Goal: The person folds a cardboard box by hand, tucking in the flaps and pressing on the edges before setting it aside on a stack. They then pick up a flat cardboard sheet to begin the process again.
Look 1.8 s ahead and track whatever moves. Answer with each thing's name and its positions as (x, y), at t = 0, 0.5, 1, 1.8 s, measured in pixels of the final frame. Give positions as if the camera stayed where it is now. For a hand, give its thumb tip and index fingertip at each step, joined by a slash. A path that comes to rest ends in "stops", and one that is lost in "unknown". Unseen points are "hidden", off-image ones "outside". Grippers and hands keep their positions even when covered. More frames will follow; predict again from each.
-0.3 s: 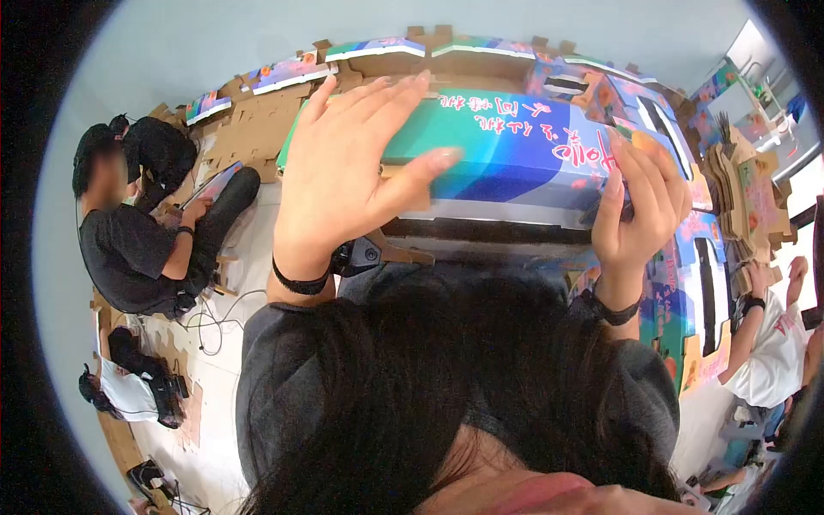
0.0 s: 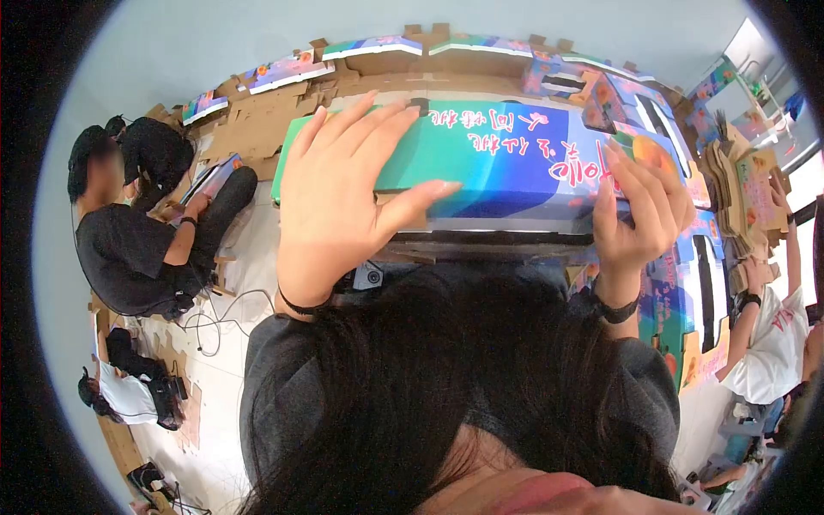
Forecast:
colorful printed cardboard box: (479, 180) (486, 153) (470, 152) (474, 123)
left hand: (433, 184)/(413, 109) (427, 180)/(405, 111) (447, 243)/(468, 182) (443, 203)/(475, 154)
right hand: (593, 175)/(610, 154) (615, 136)/(623, 136) (533, 234)/(542, 160) (521, 197)/(535, 127)

